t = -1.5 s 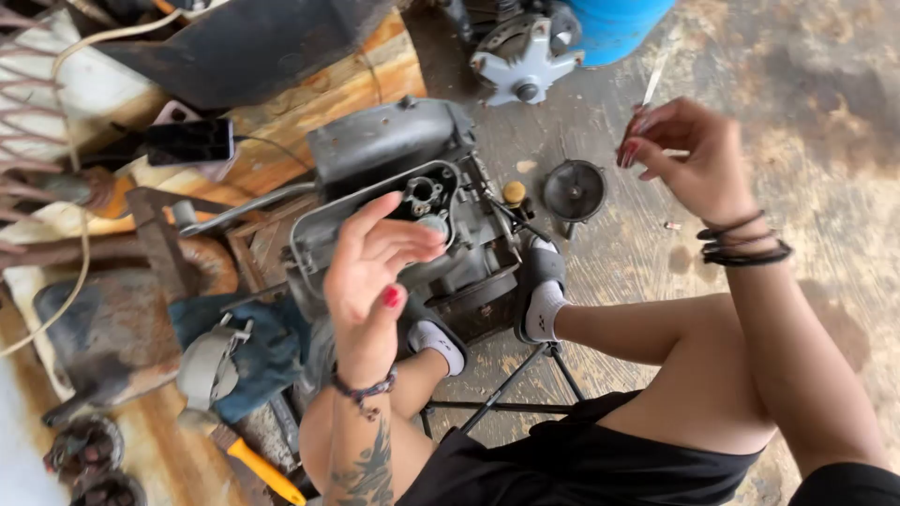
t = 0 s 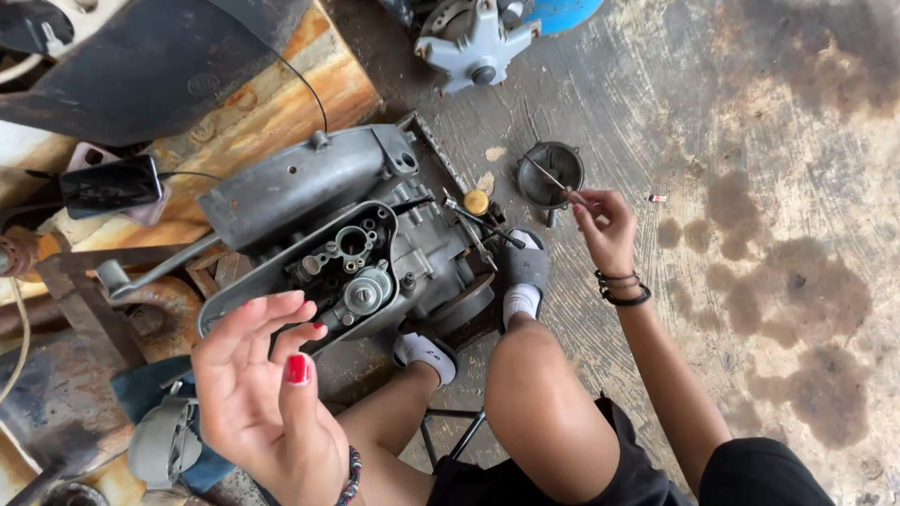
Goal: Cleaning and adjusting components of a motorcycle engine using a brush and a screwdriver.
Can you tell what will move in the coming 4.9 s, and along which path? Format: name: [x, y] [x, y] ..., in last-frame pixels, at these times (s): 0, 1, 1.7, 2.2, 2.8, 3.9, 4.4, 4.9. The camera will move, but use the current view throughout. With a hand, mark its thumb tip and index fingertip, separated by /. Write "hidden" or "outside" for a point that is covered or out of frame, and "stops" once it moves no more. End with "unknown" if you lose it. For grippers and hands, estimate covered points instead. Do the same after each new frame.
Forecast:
small red-handled screwdriver: [562, 187] [512, 221] [507, 218] [497, 217] stops
screwdriver with yellow and black handle: [477, 204] [477, 204] [477, 204] [477, 204] [477, 195] [532, 185] [531, 307] [304, 297]
metal screwdriver shaft: hidden hidden hidden hidden hidden [476, 209] [471, 331] [308, 406]
left hand: [294, 355]/[257, 311] [273, 380]/[232, 335] [206, 407]/[177, 358] [177, 405]/[153, 359] [186, 392]/[178, 354] [165, 345]/[157, 322] [175, 364]/[176, 343] [321, 401]/[331, 373]
right hand: [575, 204]/[579, 197] [506, 228]/[507, 203] [498, 220]/[498, 210] [513, 210]/[515, 191] [467, 212]/[469, 181] [505, 201]/[545, 158] [527, 261]/[552, 287] [130, 270]/[24, 202]

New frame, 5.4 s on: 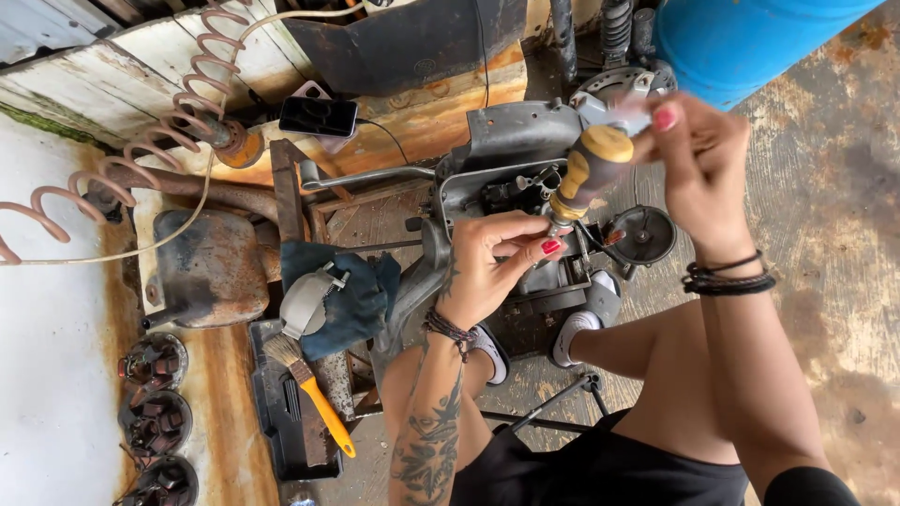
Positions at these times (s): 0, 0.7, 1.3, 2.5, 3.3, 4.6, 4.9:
screwdriver with yellow and black handle: [588, 171] [450, 150] [113, 477] [335, 330] [345, 339] [352, 342] [355, 340]
metal screwdriver shaft: [546, 250] [464, 260] hidden [318, 367] hidden [329, 378] [332, 374]
paintbrush with yellow handle: [312, 391] [312, 391] [347, 419] [658, 135] [549, 144] [626, 140] [568, 157]
left hand: [555, 245]/[563, 228] [474, 239]/[474, 220] [221, 472]/[215, 455] [313, 367]/[313, 356] [325, 376]/[323, 371] [325, 374]/[319, 356] [342, 363]/[331, 346]
right hand: [663, 109]/[621, 120] [504, 246]/[506, 262] [332, 398]/[327, 406] [642, 132]/[635, 134] [528, 158]/[523, 140] [613, 153]/[604, 139] [551, 174]/[541, 157]

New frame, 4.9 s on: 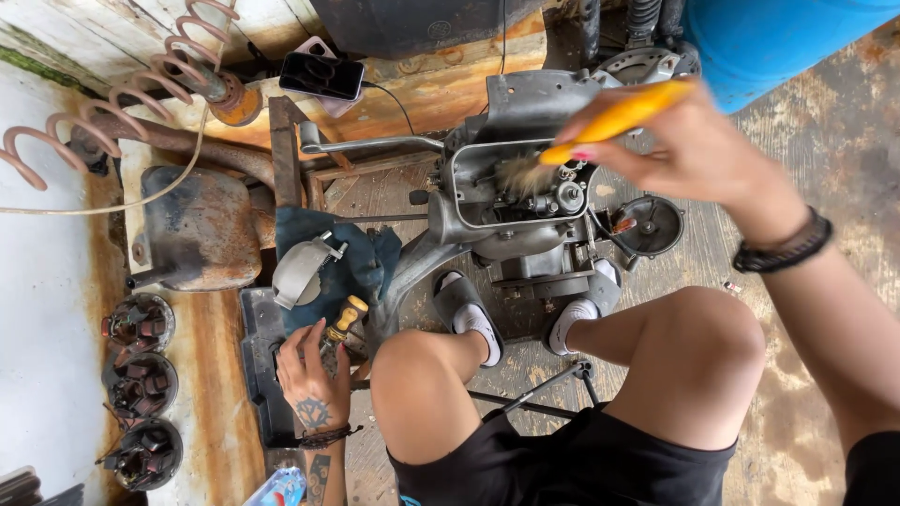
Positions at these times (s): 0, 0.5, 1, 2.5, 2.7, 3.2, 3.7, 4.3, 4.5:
metal screwdriver shaft: [322, 351] [302, 372] stops
paintbrush with yellow handle: [593, 136] [594, 87] [717, 153] [649, 241] [651, 194] [643, 179] [597, 273] [461, 302] [457, 296]
left hand: [332, 341]/[322, 322] [340, 304]/[348, 292] [331, 307]/[341, 293] [413, 250]/[414, 211] [512, 234]/[491, 171] [515, 241]/[501, 186] [502, 238]/[501, 196] [463, 249]/[471, 216] [457, 250]/[467, 218]
right hand: [574, 154]/[564, 134] [576, 109]/[569, 101] [699, 153]/[706, 138] [670, 239]/[674, 233] [670, 186]/[678, 177] [652, 169]/[660, 164] [590, 271]/[609, 274] [455, 288]/[451, 287] [448, 290]/[452, 285]

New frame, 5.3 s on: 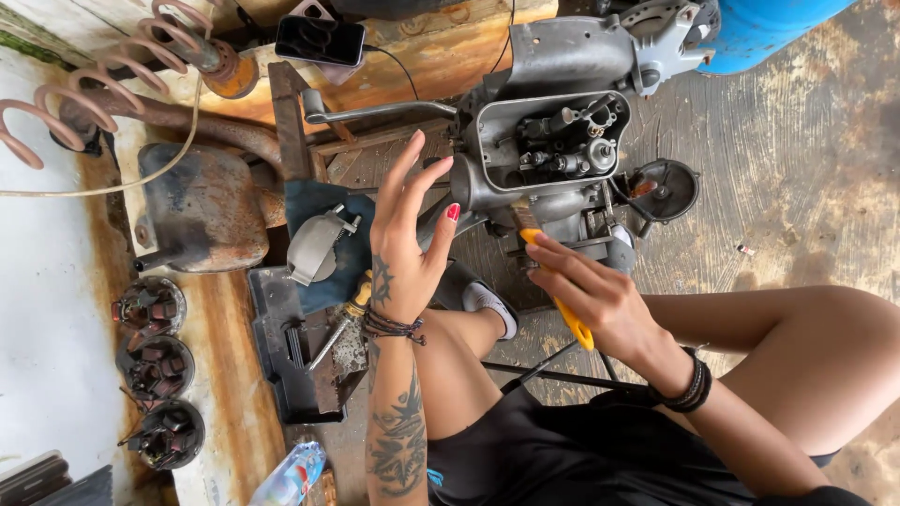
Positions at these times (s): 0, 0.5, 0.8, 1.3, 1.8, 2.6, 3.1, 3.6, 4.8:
paintbrush with yellow handle: [551, 275] [516, 274] [536, 304] [571, 93] [570, 110] [598, 91] [703, 82] [677, 15] [704, 114]
left hand: [450, 204]/[451, 163] [452, 198]/[444, 161] [423, 202]/[417, 166] [426, 202]/[419, 167] [416, 196]/[413, 162] [399, 188]/[397, 160] [400, 187]/[393, 159] [512, 234]/[483, 148] [490, 205]/[487, 166]
right hand: [546, 276]/[531, 281] [522, 280]/[499, 282] [539, 302]/[518, 308] [548, 89]/[556, 83] [557, 111]/[553, 107] [590, 87]/[582, 92] [681, 83]/[681, 72] [662, 40]/[643, 26] [699, 113]/[683, 100]

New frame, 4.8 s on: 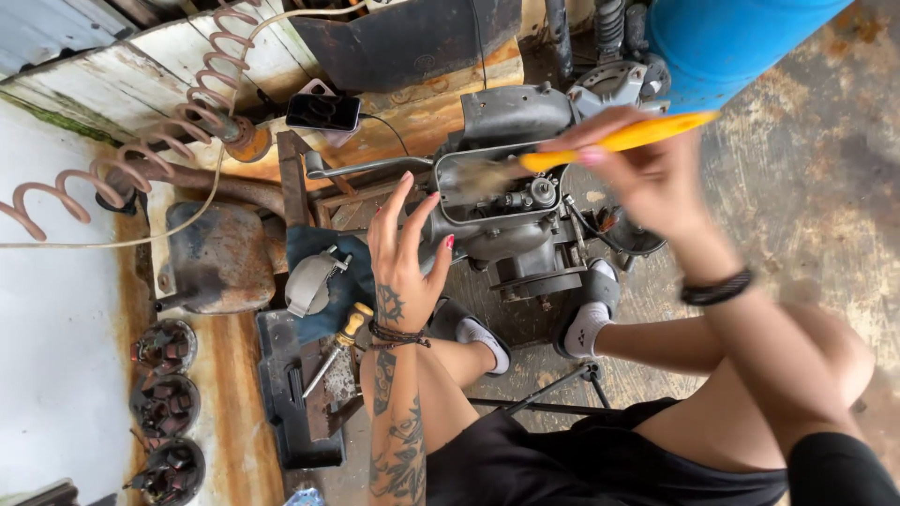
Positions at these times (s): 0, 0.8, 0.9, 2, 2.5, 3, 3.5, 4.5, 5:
screwdriver with yellow and black handle: [354, 323] hidden hidden [443, 235] [657, 67] [672, 53] [645, 59] [619, 64] [619, 66]
metal screwdriver shaft: [321, 372] [321, 372] [321, 372] [381, 292] [562, 125] [597, 113] [573, 121] [569, 131] [572, 135]
paintbrush with yellow handle: [584, 149] [383, 242] [356, 250] [313, 387] [310, 372] stops
left hand: [442, 231]/[437, 199] [371, 195]/[407, 188] [352, 230]/[368, 227] [316, 374]/[294, 369] [403, 180]/[400, 164] [505, 128]/[513, 117] [518, 132]/[534, 129] [566, 158]/[576, 139] [569, 157]/[577, 151]
right hand: [579, 148]/[567, 140] [376, 238]/[356, 231] [370, 278]/[341, 274] [437, 243]/[441, 217] [693, 22]/[666, 35] [716, 25]/[680, 32] [704, 31]/[663, 33] [657, 41]/[644, 49] [656, 43]/[638, 51]

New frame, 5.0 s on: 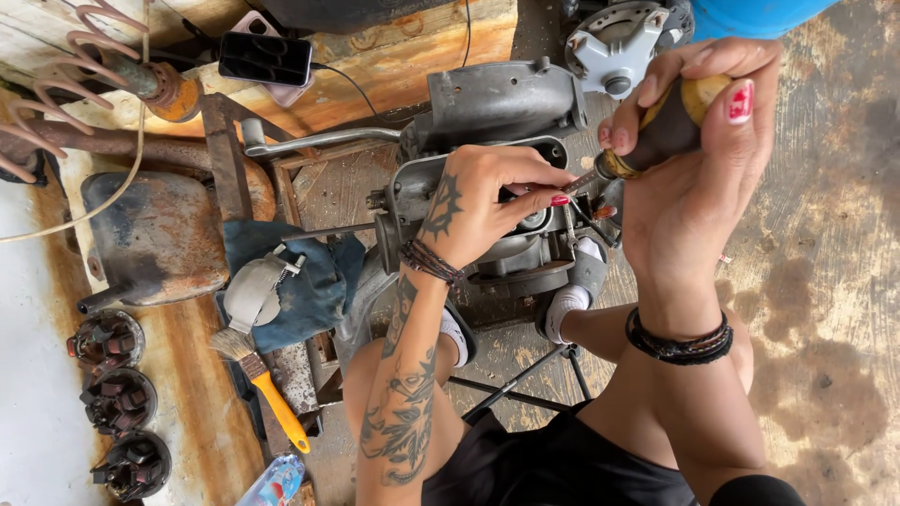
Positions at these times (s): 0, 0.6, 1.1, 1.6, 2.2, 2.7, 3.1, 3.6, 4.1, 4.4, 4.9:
screwdriver with yellow and black handle: [667, 126] [663, 128] [715, 91] [639, 163] [570, 189] [578, 196] [572, 223] [637, 202] [679, 199] [648, 215] [659, 215]
metal screwdriver shaft: [577, 184] [577, 185] [564, 188] [560, 184] [476, 86] [489, 84] [437, 128] [496, 150] [555, 190] [557, 212] [567, 217]
left hand: [569, 191]/[581, 182] [572, 192]/[578, 187] [564, 177]/[571, 175] [552, 185]/[531, 189] [501, 162]/[481, 94] [531, 154]/[549, 110] [440, 137]/[461, 122] [459, 164]/[461, 150] [504, 185]/[524, 172] [527, 213]/[534, 198] [536, 215]/[546, 207]
right hand: [733, 91]/[694, 82] [728, 92]/[688, 84] [801, 54]/[755, 32] [615, 143]/[635, 145] [589, 170]/[533, 134] [627, 156]/[545, 156] [636, 156]/[530, 195] [703, 130]/[585, 141] [669, 175]/[630, 116] [631, 202]/[580, 164] [633, 208]/[590, 153]

